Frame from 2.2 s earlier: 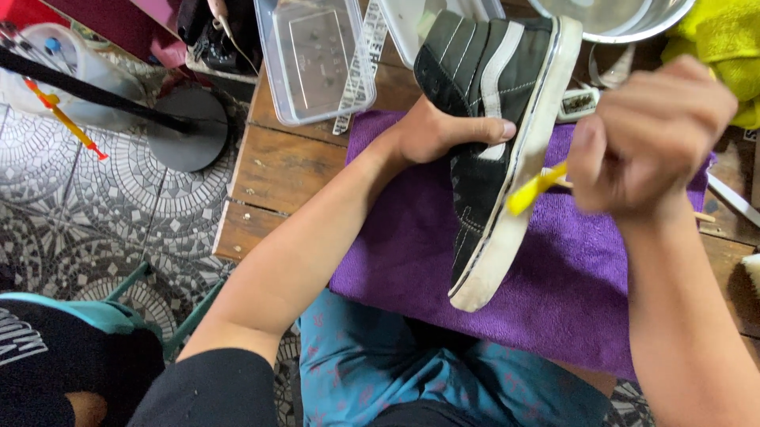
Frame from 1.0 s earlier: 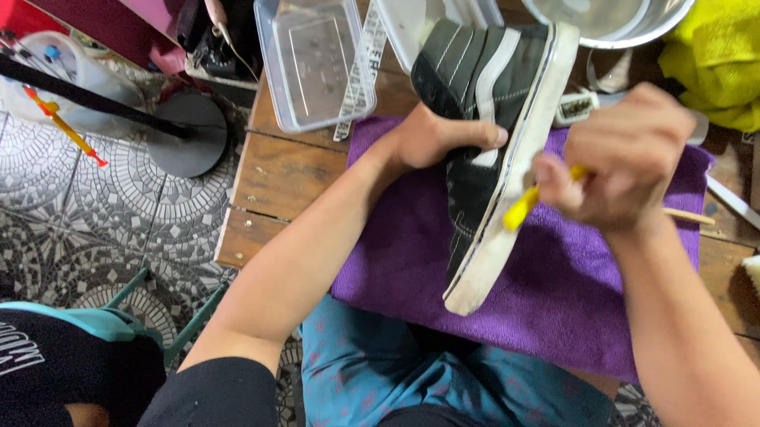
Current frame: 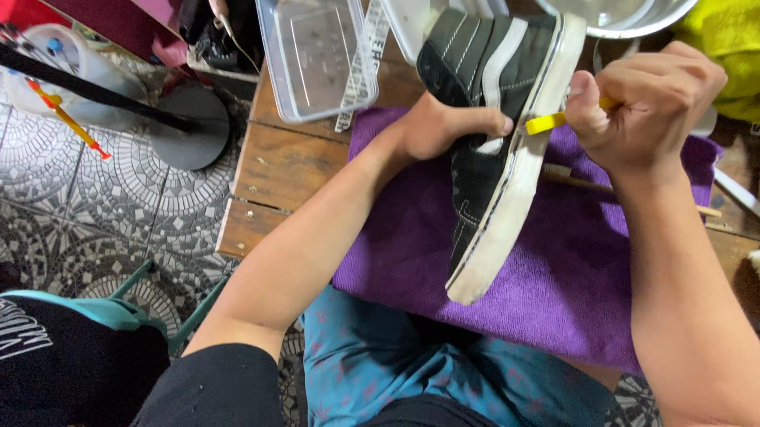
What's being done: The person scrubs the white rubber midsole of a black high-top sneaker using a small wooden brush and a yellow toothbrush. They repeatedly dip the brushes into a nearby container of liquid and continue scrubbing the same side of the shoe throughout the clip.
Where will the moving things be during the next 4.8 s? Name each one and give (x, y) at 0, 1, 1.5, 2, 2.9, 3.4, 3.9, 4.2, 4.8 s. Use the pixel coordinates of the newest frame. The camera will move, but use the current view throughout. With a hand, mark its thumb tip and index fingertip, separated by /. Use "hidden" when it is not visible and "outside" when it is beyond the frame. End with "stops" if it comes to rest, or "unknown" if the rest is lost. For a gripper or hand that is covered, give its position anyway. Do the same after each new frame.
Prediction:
yellow toothbrush: (600, 106) (579, 154) (582, 140) (597, 106) (581, 154) (592, 126) (596, 141) (597, 159) (592, 162)
left hand: (510, 125)/(509, 113) (506, 127)/(486, 127) (504, 127)/(484, 121) (503, 126)/(479, 129) (504, 128)/(478, 128) (510, 123)/(492, 131) (512, 124)/(491, 133) (507, 126)/(486, 126) (499, 128)/(491, 135)
right hand: (581, 68)/(623, 125) (550, 132)/(596, 168) (561, 108)/(597, 152) (581, 77)/(615, 129) (556, 127)/(583, 162) (580, 90)/(620, 139) (560, 113)/(598, 152) (563, 136)/(591, 165) (563, 145)/(599, 169)

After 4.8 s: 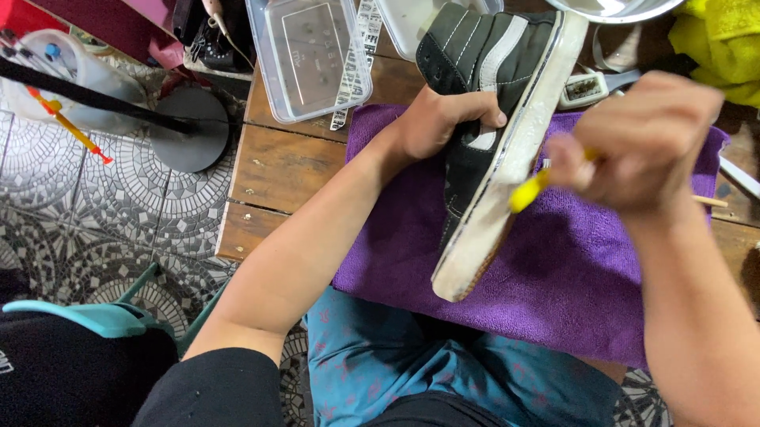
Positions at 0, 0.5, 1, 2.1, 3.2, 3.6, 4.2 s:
black high-top sneaker: (495, 141) (490, 142) (493, 143) (498, 164) (494, 171) stops
yellow toothbrush: (587, 155) (573, 171) (612, 80) (627, 118) (628, 99) (610, 122) (623, 82)
left hand: (493, 123)/(484, 131) (489, 124)/(472, 133) (492, 121)/(485, 131) (503, 141)/(486, 139) (507, 152)/(479, 146) (504, 153)/(480, 141) (501, 153)/(480, 149)
right hand: (556, 139)/(594, 163) (540, 162)/(595, 181) (589, 42)/(621, 103) (597, 89)/(640, 137) (608, 59)/(657, 118) (586, 79)/(635, 136) (598, 38)/(650, 89)

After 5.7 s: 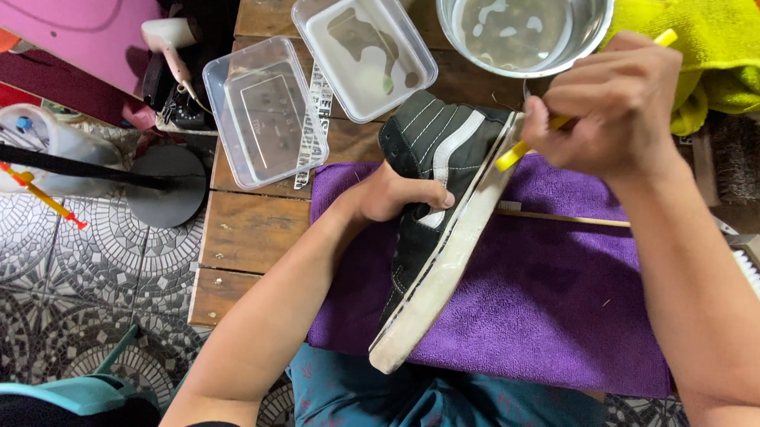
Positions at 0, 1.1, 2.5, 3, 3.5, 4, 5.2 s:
yellow toothbrush: (559, 121) (550, 133) (555, 111) (549, 129) (531, 153) (532, 155) (569, 124)
left hand: (450, 200)/(426, 204) (449, 202)/(430, 205) (455, 203)/(441, 193) (452, 202)/(429, 195) (452, 206)/(433, 200) (455, 209)/(447, 198) (455, 205)/(438, 209)
right hand: (531, 90)/(577, 131) (523, 99)/(569, 139) (530, 88)/(582, 125) (523, 95)/(567, 135) (496, 122)/(551, 158) (493, 124)/(543, 160) (546, 91)/(594, 136)

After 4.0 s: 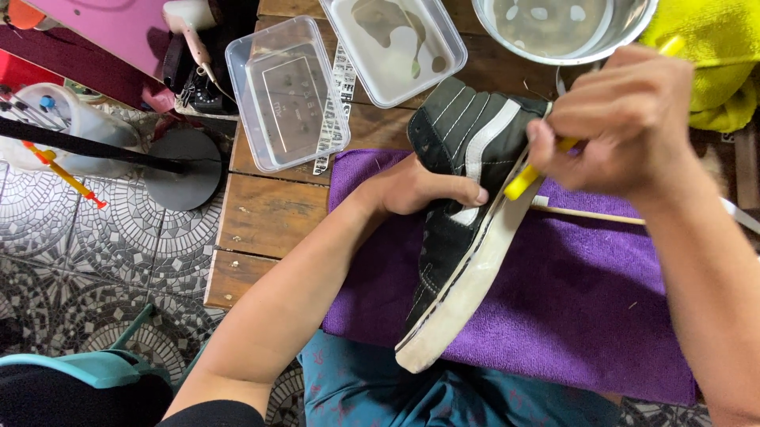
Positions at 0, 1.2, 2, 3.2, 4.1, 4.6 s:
yellow toothbrush: (568, 144) (609, 112) (537, 192) (532, 208) (531, 212) (548, 214)
left hand: (481, 199)/(472, 188) (481, 195)/(463, 198) (478, 197)/(464, 205) (481, 193)/(470, 199) (485, 196)/(473, 201) (484, 195)/(464, 202)
right hand: (528, 110)/(579, 150) (585, 77)/(637, 126) (502, 152)/(565, 195) (498, 171)/(546, 213) (497, 179)/(557, 219) (507, 188)/(556, 221)

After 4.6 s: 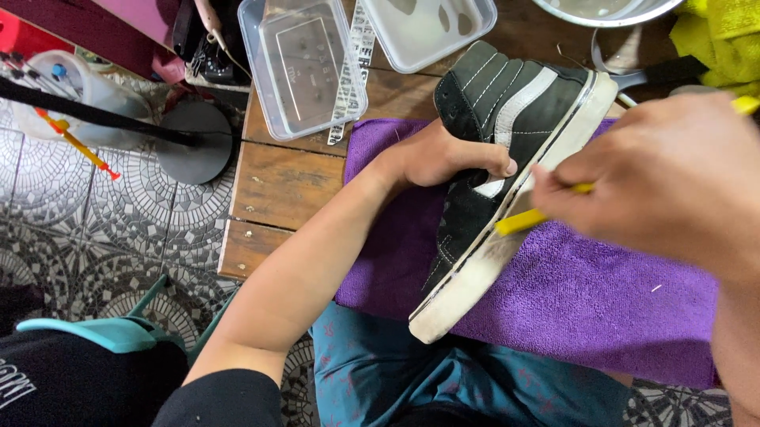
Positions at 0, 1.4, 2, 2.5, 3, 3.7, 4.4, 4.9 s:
yellow toothbrush: (581, 189) (614, 125) (664, 103) (635, 88) (613, 105) (603, 113) (647, 79) (634, 74)
left hand: (511, 167)/(488, 174) (507, 165)/(475, 171) (508, 167)/(490, 171) (510, 165)/(481, 160) (507, 168)/(494, 164) (505, 170)/(516, 143) (505, 169)/(512, 142) (509, 169)/(512, 153)
right hand: (537, 159)/(588, 196) (588, 89)/(615, 130) (629, 58)/(699, 115) (609, 44)/(653, 99) (578, 58)/(627, 113) (568, 70)/(628, 121) (629, 32)/(678, 89) (615, 26)/(677, 89)

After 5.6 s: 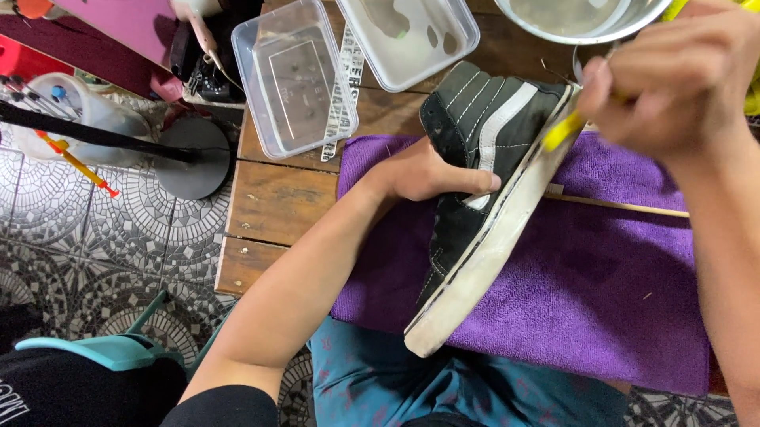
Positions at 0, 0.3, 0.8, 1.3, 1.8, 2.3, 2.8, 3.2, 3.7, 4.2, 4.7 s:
yellow toothbrush: (612, 96) (592, 126) (610, 106) (618, 84) (582, 122) (581, 131) outside (649, 4) (526, 7) (451, 20) (440, 25)
left hand: (496, 185)/(511, 152) (491, 187)/(506, 151) (497, 182)/(480, 178) (495, 182)/(481, 176) (496, 184)/(482, 176) (493, 184)/(496, 162) (497, 184)/(484, 182) (496, 184)/(483, 179) (499, 186)/(483, 178) (498, 184)/(486, 178) (500, 181)/(521, 142)
right hand: (594, 54)/(658, 110) (564, 81)/(622, 132) (584, 62)/(639, 115) (598, 51)/(653, 99) (586, 69)/(638, 123) (552, 91)/(611, 138) (695, 6)/outside (647, 22)/outside (546, 32)/(527, 5) (465, 25)/(455, 22) (476, 38)/(474, 63)

